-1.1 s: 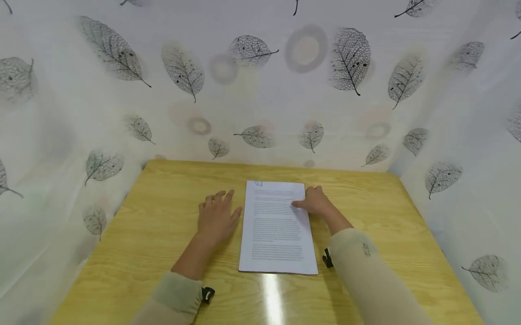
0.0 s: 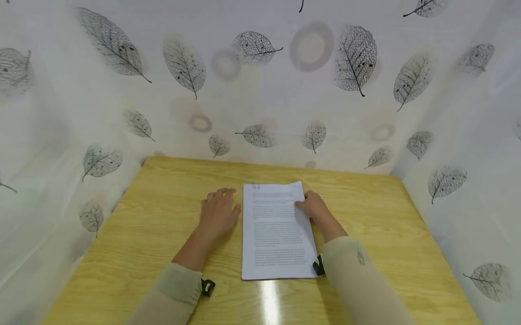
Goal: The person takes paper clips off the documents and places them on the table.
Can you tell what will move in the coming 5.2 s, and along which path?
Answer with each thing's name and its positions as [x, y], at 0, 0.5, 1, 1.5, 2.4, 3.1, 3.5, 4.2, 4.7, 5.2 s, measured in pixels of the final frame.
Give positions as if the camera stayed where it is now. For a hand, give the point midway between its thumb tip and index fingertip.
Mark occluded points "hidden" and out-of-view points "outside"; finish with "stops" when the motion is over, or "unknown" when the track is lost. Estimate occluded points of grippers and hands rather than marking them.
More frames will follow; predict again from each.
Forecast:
small dark paper clip: [253, 187] [253, 187] [253, 187] [256, 184] [254, 184] [238, 182] [228, 184] [227, 191] stops
left hand: [237, 196] [244, 186] [248, 182] [252, 180] [252, 184] [238, 181] [229, 185] [227, 192] stops

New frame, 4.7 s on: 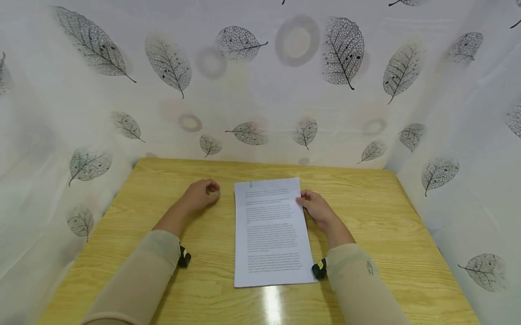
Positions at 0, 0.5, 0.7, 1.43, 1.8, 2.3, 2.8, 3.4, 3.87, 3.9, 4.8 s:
small dark paper clip: [251, 184] [251, 184] [251, 184] [251, 184] [251, 184] [252, 183] [251, 183] [246, 184] [236, 183] [236, 183] [212, 184]
left hand: [219, 193] [218, 192] [218, 191] [228, 179] [243, 179] [251, 183] [252, 183] [249, 184] [240, 184] [239, 184] [214, 184]

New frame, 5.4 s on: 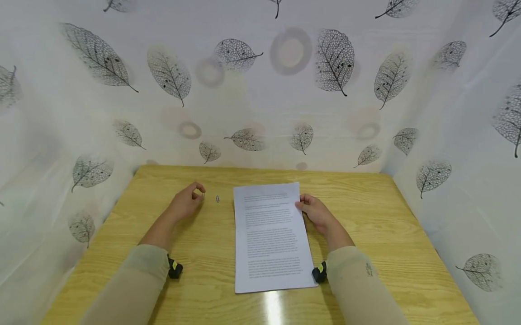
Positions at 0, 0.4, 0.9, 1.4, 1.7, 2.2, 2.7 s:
left hand: [203, 195] [204, 198] [203, 198] [202, 197] [202, 196] [208, 196] [215, 205]

